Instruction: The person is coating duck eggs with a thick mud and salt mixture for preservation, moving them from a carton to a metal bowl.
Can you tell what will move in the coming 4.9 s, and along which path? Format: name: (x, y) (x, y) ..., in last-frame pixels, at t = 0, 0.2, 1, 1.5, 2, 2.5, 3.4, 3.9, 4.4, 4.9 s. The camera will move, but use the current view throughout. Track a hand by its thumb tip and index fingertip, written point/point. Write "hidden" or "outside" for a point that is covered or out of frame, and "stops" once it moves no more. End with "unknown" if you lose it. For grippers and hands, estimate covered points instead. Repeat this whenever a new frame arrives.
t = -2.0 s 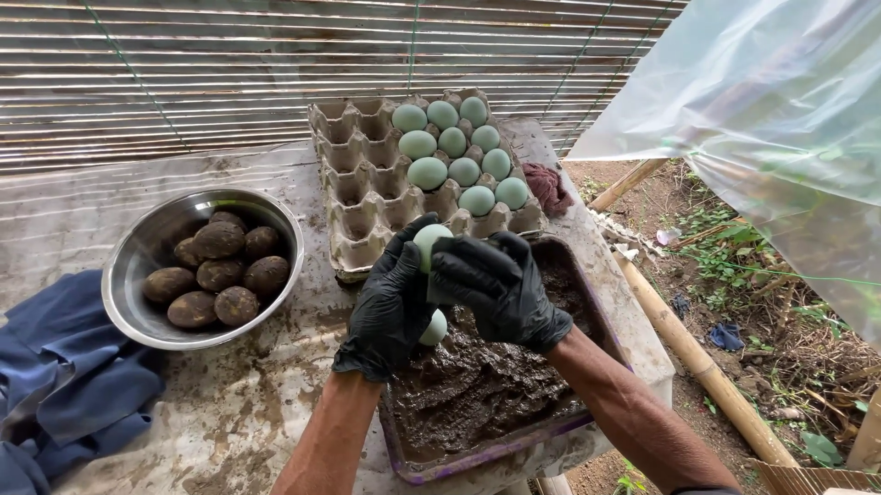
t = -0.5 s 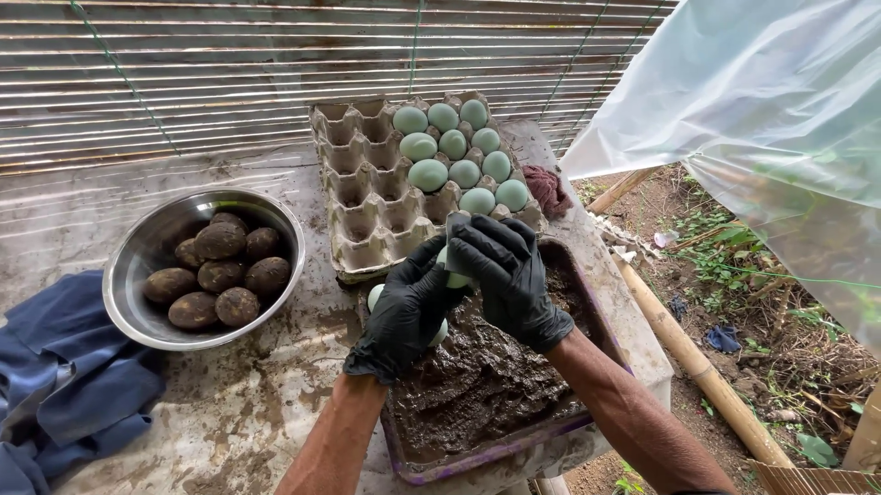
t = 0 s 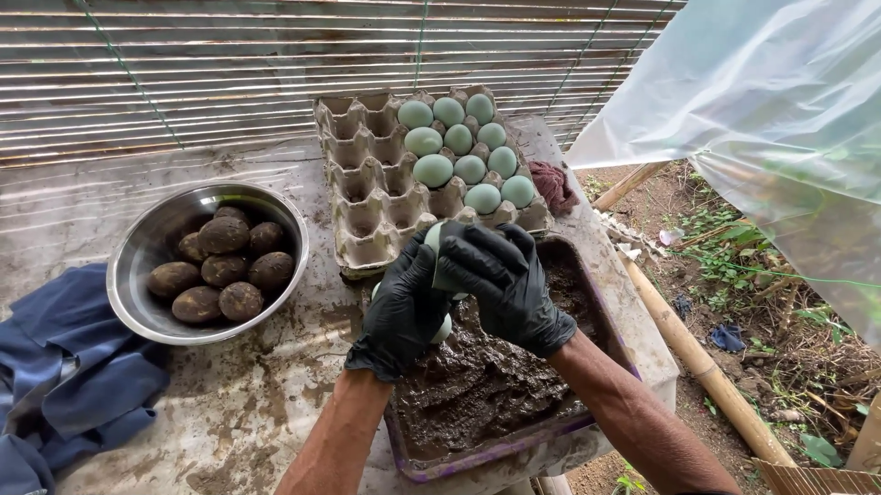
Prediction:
small dark gray sandpaper piece: (447, 261) (454, 251) (456, 244) (438, 273) (463, 239) (451, 254) (444, 261) (457, 243) (439, 267) (457, 247)
right hand: (473, 280)/(439, 260) (482, 276)/(444, 256) (481, 277)/(446, 249) (458, 284)/(428, 273) (497, 263)/(452, 237) (481, 266)/(437, 258) (483, 276)/(436, 267) (483, 263)/(447, 245) (470, 279)/(432, 269) (482, 275)/(449, 247)

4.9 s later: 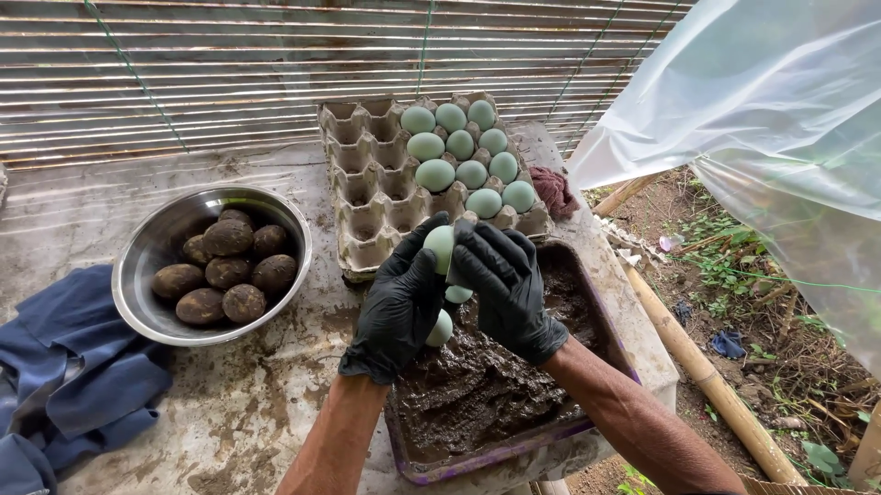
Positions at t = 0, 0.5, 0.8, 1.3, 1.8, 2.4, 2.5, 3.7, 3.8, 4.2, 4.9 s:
pale blue-green duck egg: (440, 249) (452, 260) (434, 244) (443, 251) (439, 249) (443, 252) (443, 253) (448, 254) (443, 261) (452, 265) (444, 256)
small dark gray sandpaper piece: (460, 250) (462, 243) (431, 282) (463, 243) (439, 283) (449, 266) (442, 272) (432, 277) (453, 256) (459, 249) (465, 245)
left hand: (431, 247)/(439, 218) (449, 259)/(450, 228) (423, 241)/(435, 221) (427, 240)/(441, 226) (422, 247)/(437, 228) (432, 249)/(439, 213) (428, 246)/(437, 212) (433, 242)/(445, 219) (426, 244)/(437, 223) (437, 252)/(448, 234) (430, 247)/(445, 219)
right hand: (484, 279)/(451, 250) (491, 271)/(452, 239) (453, 290)/(425, 274) (470, 277)/(455, 246) (470, 302)/(433, 289) (480, 276)/(448, 255) (464, 281)/(435, 269) (452, 300)/(423, 293) (474, 272)/(441, 260) (484, 268)/(446, 254) (491, 275)/(454, 252)

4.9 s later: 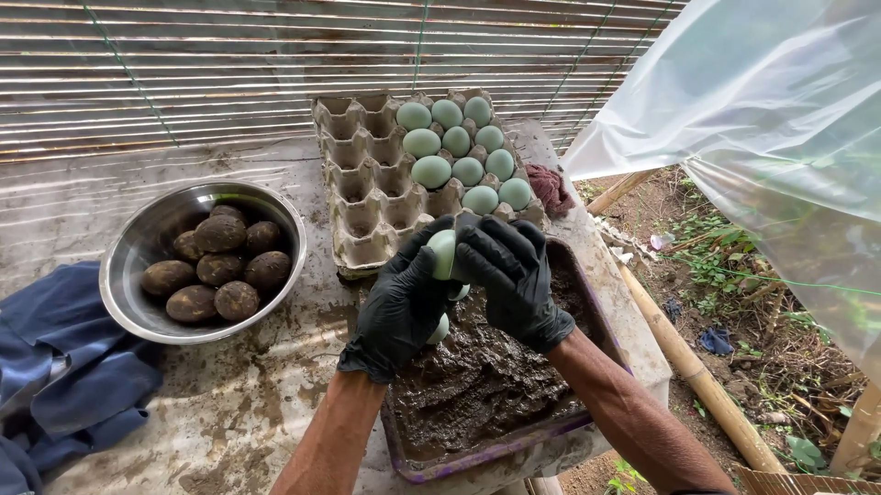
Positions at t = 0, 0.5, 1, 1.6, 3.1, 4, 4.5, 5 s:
small dark gray sandpaper piece: (464, 243) (440, 279) (463, 249) (461, 258) (444, 275) (465, 244) (452, 266) (448, 269)
right hand: (490, 274)/(453, 250) (473, 288)/(428, 284) (492, 267)/(456, 252) (490, 275)/(452, 254) (480, 291)/(443, 283) (494, 273)/(458, 248) (484, 289)/(443, 266) (482, 276)/(451, 265)

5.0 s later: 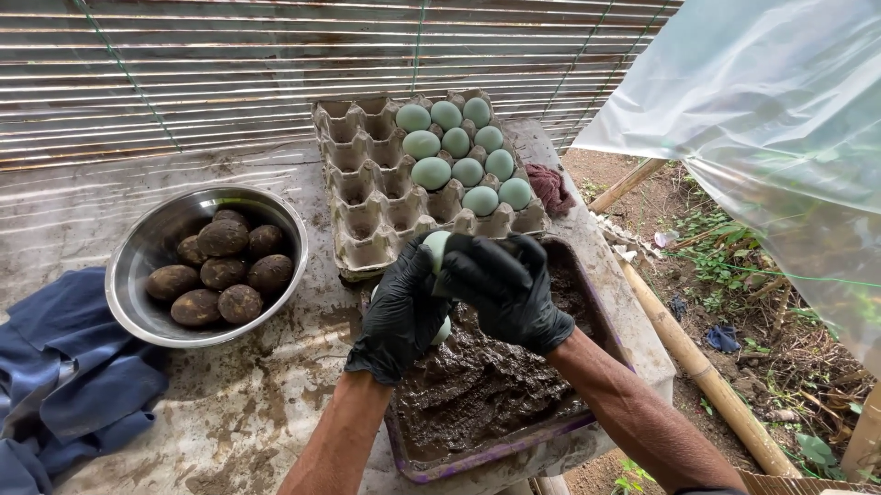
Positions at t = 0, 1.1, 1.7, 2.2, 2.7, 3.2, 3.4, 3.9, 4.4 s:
right hand: (480, 278)/(450, 267) (484, 281)/(448, 267) (480, 280)/(446, 268) (451, 305)/(421, 290) (490, 282)/(449, 271) (479, 292)/(439, 278) (482, 290)/(441, 280) (491, 280)/(446, 265) (474, 287)/(433, 280)

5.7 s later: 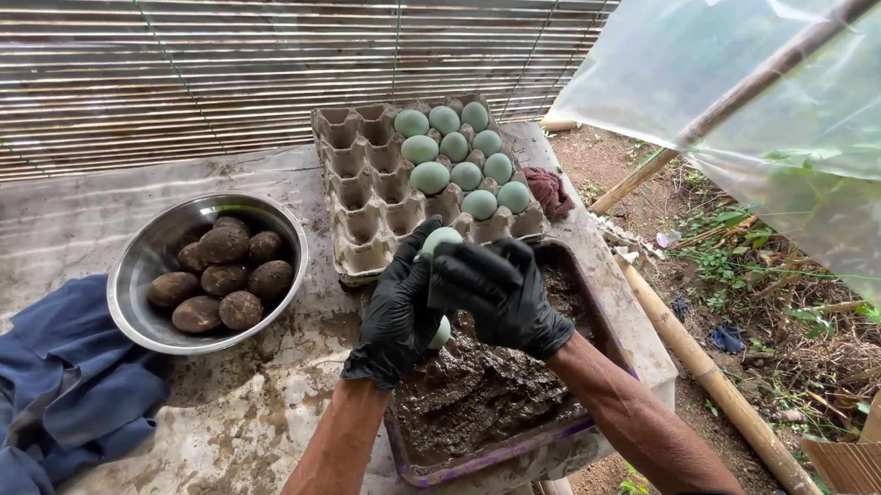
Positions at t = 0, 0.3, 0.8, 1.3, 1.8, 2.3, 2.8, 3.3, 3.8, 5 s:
small dark gray sandpaper piece: (440, 281) (439, 281) (465, 246) (454, 263) (453, 256) (433, 285) (454, 260) (437, 281) (460, 253) (444, 264)
left hand: (427, 249)/(432, 217) (426, 252)/(436, 224) (430, 251)/(442, 228) (430, 248)/(440, 222) (431, 251)/(444, 229) (425, 238)/(437, 227) (414, 234)/(430, 224) (415, 240)/(424, 221) (423, 246)/(430, 221) (435, 250)/(447, 227)
right hand: (463, 289)/(430, 283) (467, 294)/(429, 284) (491, 276)/(454, 245) (485, 282)/(443, 261) (485, 282)/(448, 255) (445, 301)/(422, 293) (479, 282)/(445, 260) (461, 296)/(429, 293) (483, 275)/(448, 252) (474, 283)/(435, 264)

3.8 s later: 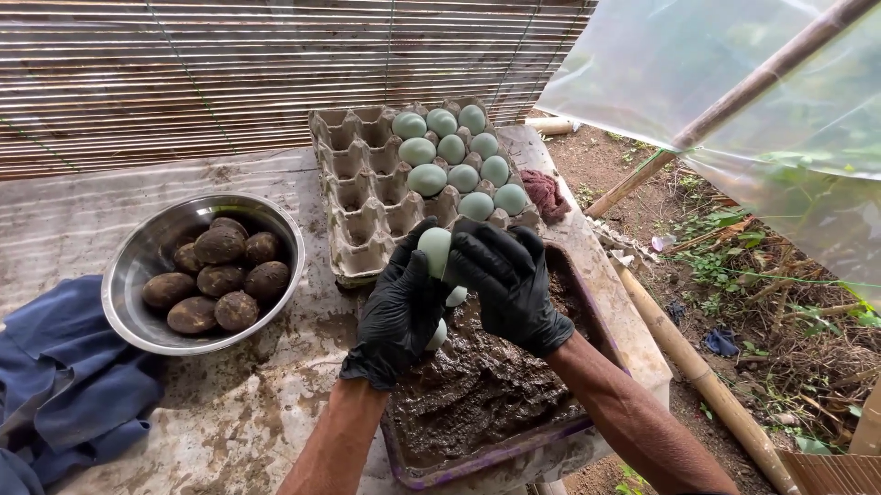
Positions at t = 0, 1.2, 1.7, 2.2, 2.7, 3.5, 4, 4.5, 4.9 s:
small dark gray sandpaper piece: (457, 254) (442, 266) (443, 275) (438, 282) (444, 274) (440, 272) (450, 265) (450, 259) (428, 292)
left hand: (420, 247)/(428, 223) (433, 252)/(444, 229) (423, 254)/(434, 229) (419, 252)/(430, 225) (420, 248)/(429, 219) (439, 252)/(447, 227) (454, 262)/(455, 237) (434, 259)/(440, 233) (422, 243)/(433, 219)
right hand: (480, 277)/(445, 253) (471, 284)/(433, 266) (472, 297)/(433, 276) (482, 294)/(438, 288) (474, 297)/(440, 284) (460, 306)/(436, 274) (478, 300)/(440, 269) (480, 284)/(442, 257) (444, 308)/(419, 288)

